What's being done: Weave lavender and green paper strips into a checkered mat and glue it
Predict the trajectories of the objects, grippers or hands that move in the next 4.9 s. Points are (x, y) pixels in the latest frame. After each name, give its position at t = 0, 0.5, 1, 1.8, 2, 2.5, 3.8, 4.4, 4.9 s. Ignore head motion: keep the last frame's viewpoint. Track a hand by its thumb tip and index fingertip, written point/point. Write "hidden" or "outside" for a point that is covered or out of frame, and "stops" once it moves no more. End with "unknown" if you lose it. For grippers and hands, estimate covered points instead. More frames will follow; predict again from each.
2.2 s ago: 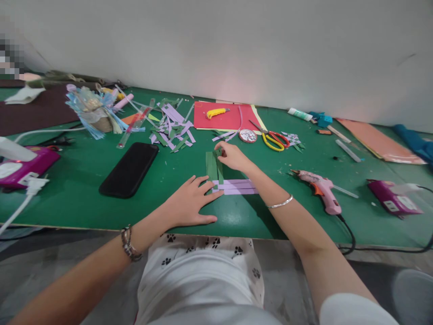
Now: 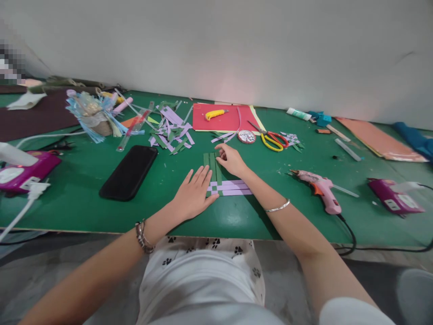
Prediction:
green paper strip: (219, 172) (219, 172) (218, 168) (217, 161) (216, 160) (216, 161) (217, 162) (218, 171) (218, 171)
left hand: (216, 193)/(210, 173) (212, 188)/(214, 172) (220, 200)/(225, 184) (219, 191)/(219, 171) (220, 188)/(220, 171) (221, 194)/(222, 175) (221, 194)/(223, 176) (221, 195)/(221, 172) unknown
right hand: (218, 159)/(213, 151) (217, 159)/(214, 151) (218, 158)/(213, 157) (224, 156)/(218, 154) (224, 156)/(218, 154) (224, 157)/(218, 156) (216, 155)/(217, 157) (224, 195)/(217, 181) (224, 193)/(216, 182)

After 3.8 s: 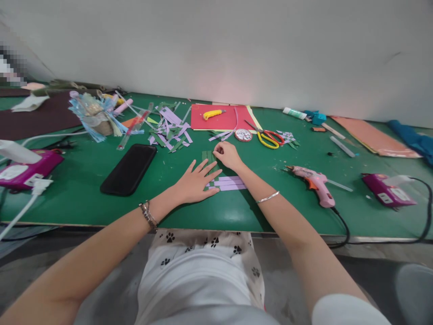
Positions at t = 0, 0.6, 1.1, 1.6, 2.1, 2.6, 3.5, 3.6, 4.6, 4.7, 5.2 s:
right hand: (214, 153)/(214, 154) (221, 190)/(214, 176) (221, 188)/(213, 178) (222, 189)/(215, 185) (219, 193)/(214, 185) (217, 195)/(213, 186) (227, 186)/(226, 184) (226, 185)/(227, 185) (226, 182)/(228, 189) stops

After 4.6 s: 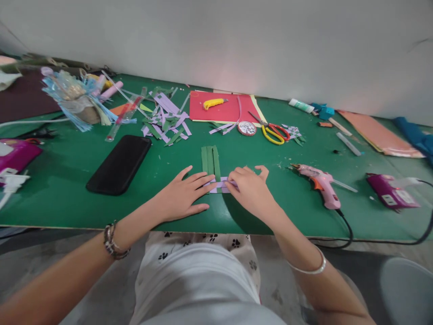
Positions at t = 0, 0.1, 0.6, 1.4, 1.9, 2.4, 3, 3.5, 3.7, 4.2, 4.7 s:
left hand: (211, 205)/(217, 186) (209, 205)/(216, 186) (206, 207)/(216, 187) (209, 219)/(223, 192) (217, 202)/(223, 177) (219, 188)/(220, 168) (219, 188)/(221, 169) (218, 188)/(221, 169) (218, 188)/(220, 171) (219, 189)/(221, 175) (225, 192)/(223, 168)
right hand: (228, 181)/(230, 188) (229, 181)/(231, 189) (229, 182)/(231, 190) (230, 182)/(232, 190) (228, 182)/(231, 188) (228, 181)/(230, 179) (229, 181)/(228, 181) (232, 179)/(224, 178) (235, 175)/(222, 172) (227, 178)/(225, 178) (227, 180)/(223, 178)

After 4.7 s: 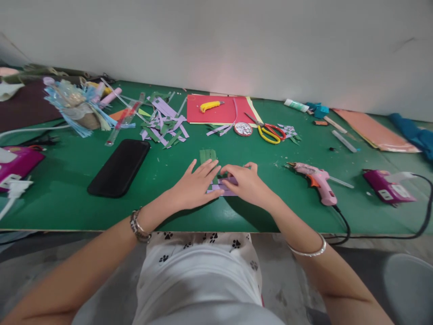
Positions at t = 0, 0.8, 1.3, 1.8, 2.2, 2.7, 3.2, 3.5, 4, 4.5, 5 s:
left hand: (222, 192)/(220, 169) (223, 195)/(223, 173) (220, 191)/(224, 175) (220, 190)/(225, 174) (215, 196)/(216, 178) (215, 196)/(217, 181) (216, 196)/(219, 176) (208, 186)/(210, 166) (208, 197)/(206, 182) (209, 196)/(205, 184) (221, 198)/(223, 176)
right hand: (224, 180)/(220, 178) (221, 182)/(225, 181) (229, 181)/(231, 186) (231, 181)/(233, 187) (231, 182)/(233, 187) (225, 181)/(230, 185) stops

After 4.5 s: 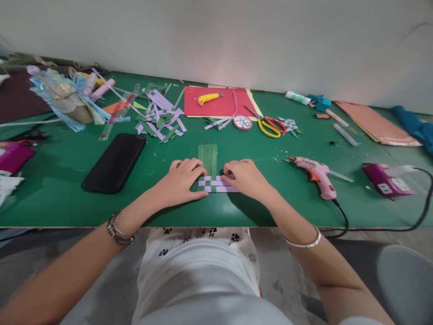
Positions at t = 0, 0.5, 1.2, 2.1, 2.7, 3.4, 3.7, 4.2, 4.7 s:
left hand: (207, 191)/(204, 179) (220, 193)/(222, 171) (216, 188)/(221, 172) (208, 192)/(211, 186) (202, 192)/(207, 181) (202, 192)/(204, 183) (205, 194)/(204, 181) (203, 189)/(204, 181) (204, 193)/(203, 180)

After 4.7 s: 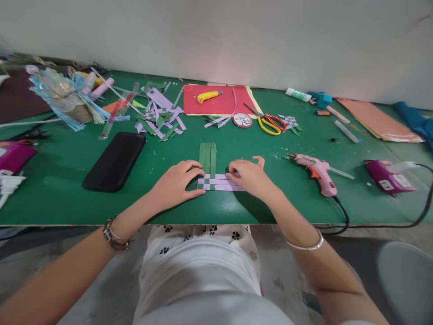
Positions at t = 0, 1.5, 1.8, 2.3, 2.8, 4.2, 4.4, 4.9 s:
left hand: (204, 190)/(203, 178) (203, 191)/(205, 177) (203, 190)/(203, 178) (203, 204)/(205, 180) (201, 209)/(205, 183) (199, 223)/(206, 189) (198, 221)/(206, 188) (220, 195)/(220, 171)
right hand: (230, 174)/(233, 179) (227, 175)/(229, 178) (224, 171)/(225, 176) (207, 166)/(195, 162) (207, 169)/(197, 159) (210, 168)/(199, 161) (211, 166)/(200, 160) (229, 147)/(216, 145)

